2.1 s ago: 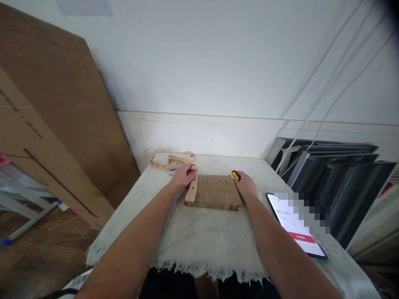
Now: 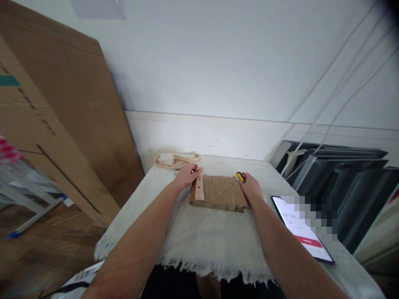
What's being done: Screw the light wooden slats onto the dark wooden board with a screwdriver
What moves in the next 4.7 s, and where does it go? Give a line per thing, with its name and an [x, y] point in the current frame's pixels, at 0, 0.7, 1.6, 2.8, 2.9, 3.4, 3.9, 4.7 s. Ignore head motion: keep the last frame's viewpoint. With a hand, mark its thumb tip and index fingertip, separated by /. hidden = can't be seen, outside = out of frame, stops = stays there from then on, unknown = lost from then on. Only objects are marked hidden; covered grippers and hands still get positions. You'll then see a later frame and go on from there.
yellow and black screwdriver: [241, 178] [241, 177] [222, 149] [215, 162] [211, 163] [210, 167] [209, 167] [205, 170]
small dark screw: hidden hidden [183, 174] [201, 168] [201, 168] hidden hidden hidden
left hand: [199, 172]/[198, 173] [196, 172]/[197, 166] [182, 176]/[183, 178] [202, 171]/[201, 173] [202, 170]/[201, 172] [205, 175]/[205, 177] [205, 174]/[206, 175] [201, 174]/[200, 175]
right hand: [239, 180]/[241, 174] [239, 180]/[241, 174] [214, 144]/[220, 148] [209, 165]/[214, 167] [205, 166]/[210, 166] [203, 170]/[210, 172] [205, 171]/[210, 172] [205, 173]/[206, 172]

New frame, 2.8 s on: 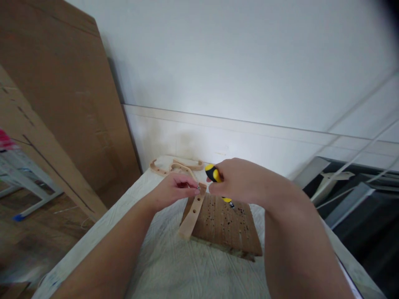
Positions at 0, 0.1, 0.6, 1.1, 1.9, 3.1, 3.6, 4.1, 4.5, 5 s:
yellow and black screwdriver: [219, 184] [212, 184] [211, 188] [211, 188] [205, 190] [196, 189] [196, 188] [195, 188] stops
left hand: [200, 193]/[198, 194] [200, 192]/[198, 193] [203, 200]/[202, 202] [203, 196]/[205, 196] [201, 190]/[200, 192] [196, 191]/[202, 191] [196, 190]/[198, 193] [197, 190]/[200, 192] [195, 191]/[202, 189] [194, 191]/[201, 188]
right hand: [209, 188]/[217, 190] [203, 189]/[212, 187] [201, 194]/[211, 195] [203, 194]/[211, 193] [203, 196]/[206, 191] [198, 194]/[199, 189] [198, 194]/[198, 187] stops

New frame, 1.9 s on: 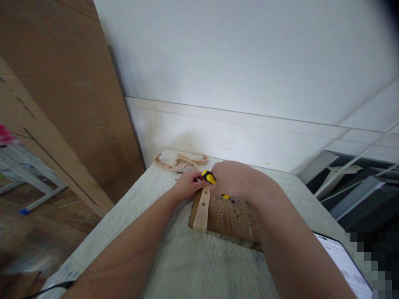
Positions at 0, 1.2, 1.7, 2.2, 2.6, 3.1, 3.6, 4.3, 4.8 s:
yellow and black screwdriver: [214, 184] [204, 183] [204, 181] [204, 182] [203, 182] [201, 182] [203, 182] [204, 181] [226, 154]
right hand: [214, 189]/[215, 185] [207, 188]/[207, 183] [207, 188]/[206, 181] [206, 186]/[206, 182] [205, 186]/[205, 180] [204, 186]/[203, 181] [206, 187]/[206, 181] [203, 187]/[207, 182] [216, 157]/[225, 169]

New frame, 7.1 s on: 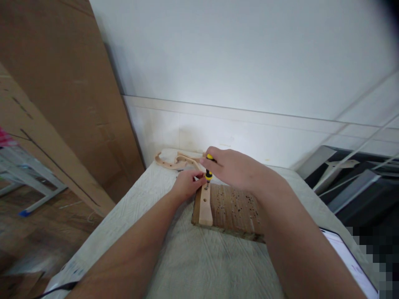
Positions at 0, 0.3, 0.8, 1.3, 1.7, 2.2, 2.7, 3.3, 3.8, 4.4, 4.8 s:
yellow and black screwdriver: [209, 169] [213, 170] [215, 169] [212, 170] [210, 172] [213, 172] [215, 175] [216, 174] [211, 171] [214, 173] [216, 172]
left hand: [206, 179]/[206, 182] [206, 179]/[206, 182] [206, 179]/[206, 184] [206, 179]/[205, 183] [206, 180]/[205, 183] [207, 179]/[206, 182] [207, 179]/[205, 183] [207, 179]/[205, 183] [206, 181]/[205, 184] [206, 180]/[206, 183] [194, 167]/[197, 159]
right hand: [205, 161]/[208, 165] [214, 154]/[209, 161] [219, 155]/[215, 159] [207, 158]/[215, 165] [209, 163]/[215, 173] [207, 160]/[218, 166] [212, 165]/[225, 173] [211, 171]/[216, 166] [216, 165]/[206, 167] [209, 158]/[223, 165] [207, 158]/[226, 166]

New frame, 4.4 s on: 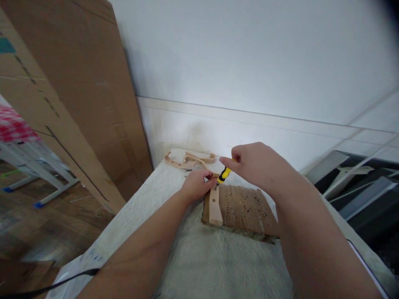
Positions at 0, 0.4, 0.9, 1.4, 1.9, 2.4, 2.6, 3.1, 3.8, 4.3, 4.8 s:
yellow and black screwdriver: [226, 173] [227, 172] [220, 166] [222, 168] [224, 167] [223, 167] [222, 168] [223, 168] [220, 167] stops
left hand: [216, 180]/[215, 183] [205, 166]/[207, 159] [221, 172]/[222, 170] [223, 175]/[218, 174] [224, 174]/[220, 173] [222, 174]/[221, 173] [223, 176]/[220, 171] [225, 178]/[222, 171] [222, 176]/[221, 179] stops
right hand: [222, 158]/[234, 166] [220, 157]/[237, 166] [221, 161]/[217, 159] [218, 164]/[222, 164] [219, 165]/[222, 166] [219, 163]/[219, 164] [218, 162]/[222, 167] [221, 161]/[229, 167] [220, 165]/[215, 164] [225, 164]/[217, 169] [221, 167]/[219, 172]

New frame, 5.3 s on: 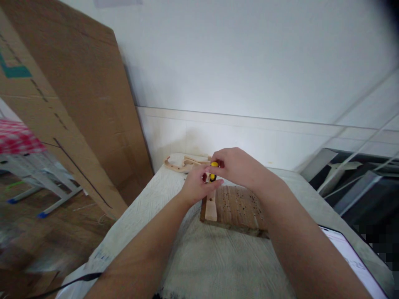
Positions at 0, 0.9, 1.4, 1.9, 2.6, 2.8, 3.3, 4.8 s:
right hand: [210, 166]/[214, 170] [212, 163]/[221, 166] [212, 161]/[218, 162] [212, 161]/[217, 163] [213, 163]/[222, 164] [213, 166]/[212, 167] [210, 161]/[222, 164] [219, 166]/[218, 167]

